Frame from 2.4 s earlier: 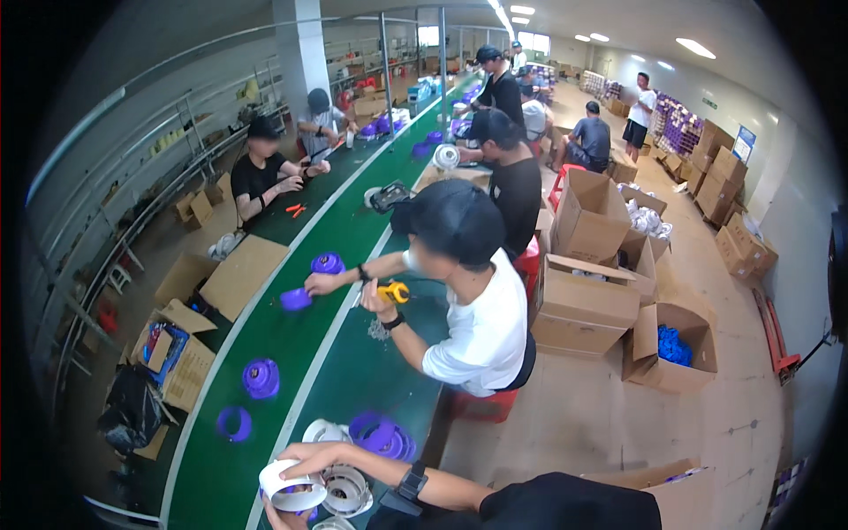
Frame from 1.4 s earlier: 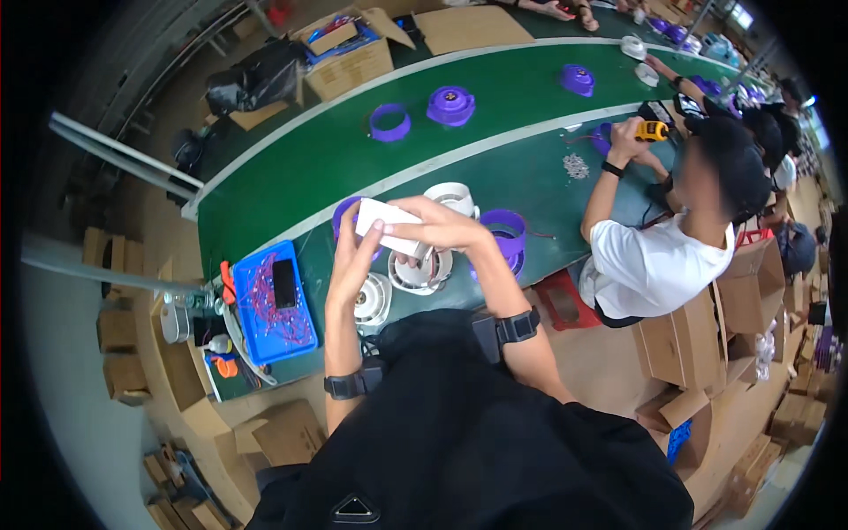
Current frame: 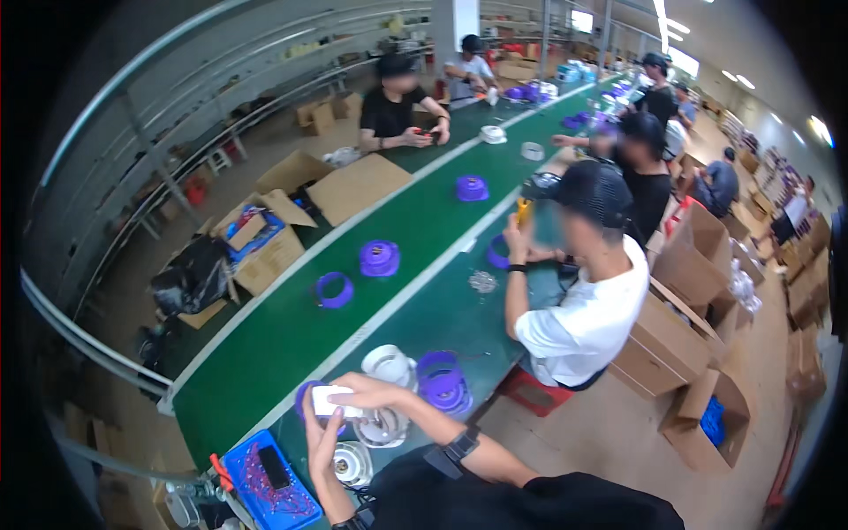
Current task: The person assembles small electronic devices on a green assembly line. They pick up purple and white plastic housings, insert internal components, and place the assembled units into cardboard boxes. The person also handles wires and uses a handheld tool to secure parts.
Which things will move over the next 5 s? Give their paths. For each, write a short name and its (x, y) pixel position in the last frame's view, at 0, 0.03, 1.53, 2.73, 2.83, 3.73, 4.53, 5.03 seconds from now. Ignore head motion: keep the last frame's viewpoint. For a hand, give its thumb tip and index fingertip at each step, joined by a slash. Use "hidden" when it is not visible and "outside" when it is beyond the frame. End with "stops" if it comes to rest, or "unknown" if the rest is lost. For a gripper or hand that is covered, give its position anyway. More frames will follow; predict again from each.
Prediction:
white plastic ring: (337, 401) (334, 401) (345, 407) (336, 394) (330, 394) (337, 423) (241, 351) (241, 351)
left hand: (339, 410)/(311, 387) (336, 412)/(308, 388) (306, 402)/(322, 394) (340, 412)/(325, 400) (345, 413)/(338, 404) (320, 429)/(308, 410) (326, 450)/(320, 440) (334, 458)/(337, 451)
right hand: (327, 398)/(324, 402) (326, 399)/(322, 402) (332, 399)/(337, 404) (330, 386)/(328, 389) (327, 394)/(323, 390) (321, 405)/(323, 413) (364, 395)/(359, 397) (344, 400)/(337, 402)

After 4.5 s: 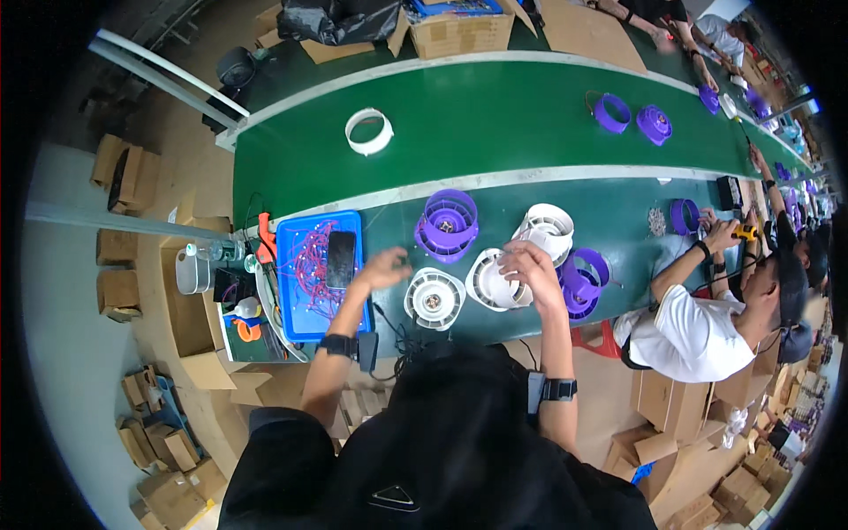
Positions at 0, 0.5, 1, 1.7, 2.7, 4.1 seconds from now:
white vented motor housing: (435, 298) (431, 300) (420, 144) (510, 114) stops
purple plastic ring: (450, 212) (450, 212) (450, 212) (450, 214) (366, 230) (421, 262)
left hand: (410, 269)/(406, 252) (411, 282)/(416, 274) (382, 158)/(386, 160) (431, 218)/(431, 197) (372, 225)/(375, 209) (384, 236)/(390, 222)
right hand: (519, 253)/(506, 248) (494, 244)/(481, 240) (528, 259)/(517, 253) (539, 248)/(527, 243) (406, 266)/(406, 239) (429, 261)/(439, 220)

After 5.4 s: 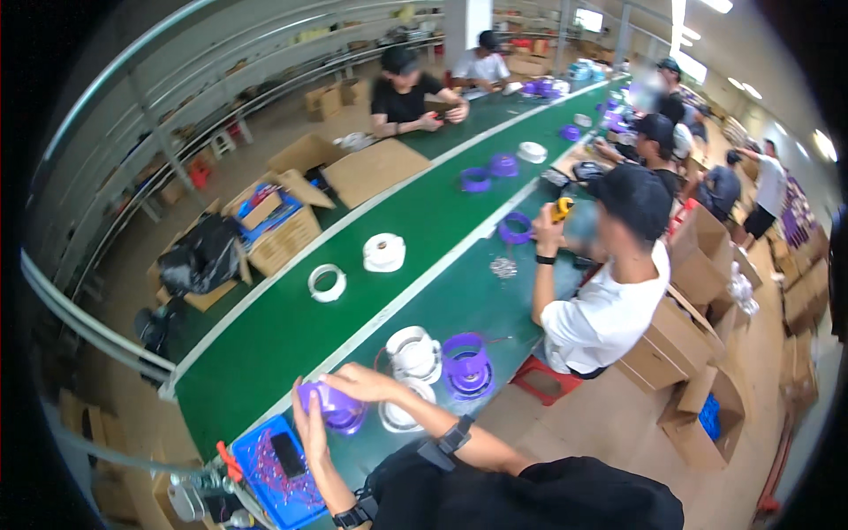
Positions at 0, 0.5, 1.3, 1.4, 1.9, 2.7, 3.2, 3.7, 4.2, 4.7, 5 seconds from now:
purple plastic ring: (329, 401) (346, 394) (325, 401) (321, 401) (321, 402) (320, 412) (320, 412) (334, 398) (277, 405) (273, 360) (273, 360)
purple vented motor housing: (347, 417) (347, 417) (347, 417) (347, 417) (347, 417) (347, 417) (347, 417) (347, 417) (347, 417) (326, 408) (308, 384)
left hand: (311, 394)/(300, 380) (318, 389)/(320, 376) (297, 397)/(301, 384) (290, 398)/(294, 385) (296, 401)/(294, 389) (290, 415)/(297, 406) (298, 410)/(295, 404) (311, 426)/(302, 406) (269, 418)/(268, 418) (281, 421)/(278, 414) (275, 414)/(275, 407)
right hand: (323, 379)/(339, 395) (341, 378)/(362, 399) (319, 389)/(337, 397) (318, 393)/(340, 402) (318, 393)/(331, 400) (304, 392)/(312, 402) (306, 398)/(318, 405) (321, 358)/(329, 378) (362, 392)/(363, 385) (356, 404)/(348, 384) (342, 380)/(342, 365)

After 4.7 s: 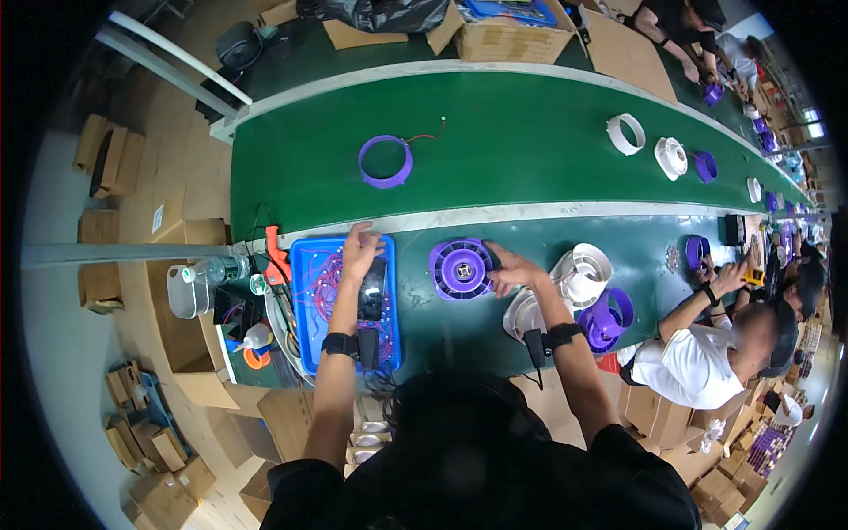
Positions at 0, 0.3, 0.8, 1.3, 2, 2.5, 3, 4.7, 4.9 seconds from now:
purple vented motor housing: (462, 269) (462, 231) (504, 159) (581, 204) stops
white plastic ring: (541, 315) (541, 315) (541, 315) (541, 315) (549, 299) (556, 279) (547, 268) (506, 277) (507, 278)
left hand: (374, 235)/(372, 223) (375, 228)/(379, 218) (373, 260)/(378, 251) (383, 277)/(393, 268) (516, 277)/(524, 263) (517, 244)/(519, 228) (507, 297)/(496, 260) (486, 280)/(501, 267) (486, 279)/(503, 269)
right hand: (489, 277)/(486, 244) (490, 240)/(491, 217) (506, 196)/(510, 181) (573, 316)/(569, 300) (576, 292)/(573, 272) (579, 290)/(588, 256) (570, 282)/(564, 260) (533, 286)/(536, 298) (540, 282)/(533, 296)

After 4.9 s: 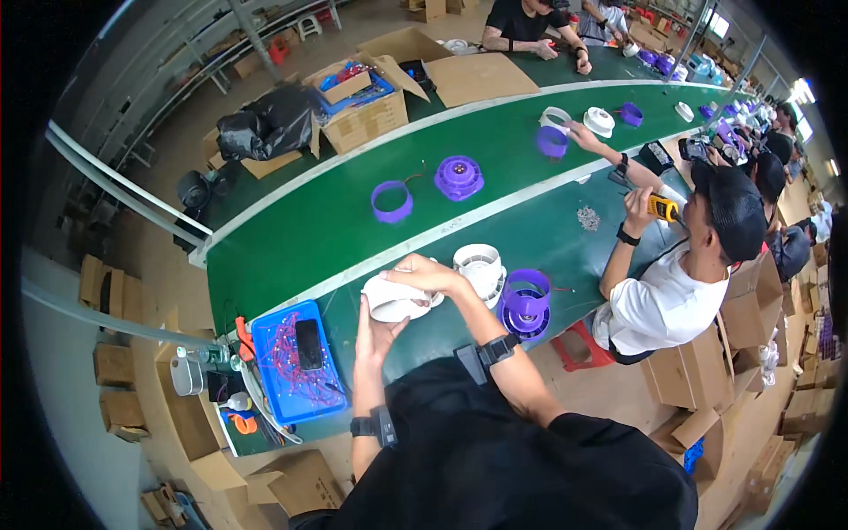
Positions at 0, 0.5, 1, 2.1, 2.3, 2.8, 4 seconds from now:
white plastic ring: (396, 297) (404, 298) (402, 285) (327, 252) (323, 248) (323, 248) (308, 221)
white vented motor housing: (431, 293) (431, 293) (431, 293) (416, 277) (403, 276) (378, 258) (330, 243)
left hand: (361, 296)/(386, 290) (361, 301)/(378, 301) (378, 316)/(351, 282) (347, 274)/(335, 272) (399, 295)/(391, 287) (367, 289)/(365, 282) (321, 243)/(313, 243)
right hand: (386, 277)/(397, 295) (386, 268)/(401, 278) (397, 238)/(417, 261) (439, 285)/(438, 288) (432, 289)/(424, 288) (423, 276)/(417, 274) (434, 293)/(428, 295)

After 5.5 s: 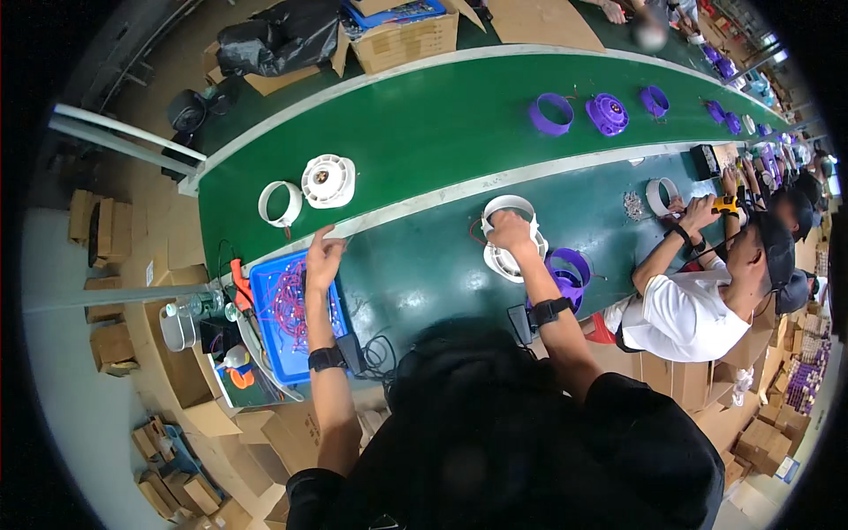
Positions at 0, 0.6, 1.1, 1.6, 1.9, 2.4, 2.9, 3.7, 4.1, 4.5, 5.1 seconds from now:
white plastic ring: (509, 219) (424, 252) (432, 279) (417, 263) (415, 262) (409, 270) (409, 273) (365, 292) (365, 285) (240, 219) (227, 223)
white vented motor housing: (513, 254) (513, 254) (513, 254) (513, 254) (513, 254) (513, 254) (513, 254) (505, 254) (512, 247) (514, 245) (267, 203)
left hand: (337, 245)/(334, 227) (400, 232)/(376, 206) (385, 241)/(390, 228) (371, 249)/(371, 237) (393, 258)/(395, 253) (393, 270)/(392, 248) (400, 271)/(399, 252) (361, 277)/(364, 283) (377, 304)/(375, 291) (262, 227)/(259, 222) (245, 238)/(243, 230)
right hand: (491, 231)/(497, 223) (431, 238)/(409, 223) (412, 248)/(402, 261) (449, 210)/(434, 230) (440, 218)/(426, 231) (430, 218)/(416, 245) (424, 232)/(418, 251) (481, 231)/(484, 227) (500, 282)/(509, 268) (515, 275)/(520, 267) (292, 216)/(289, 210)

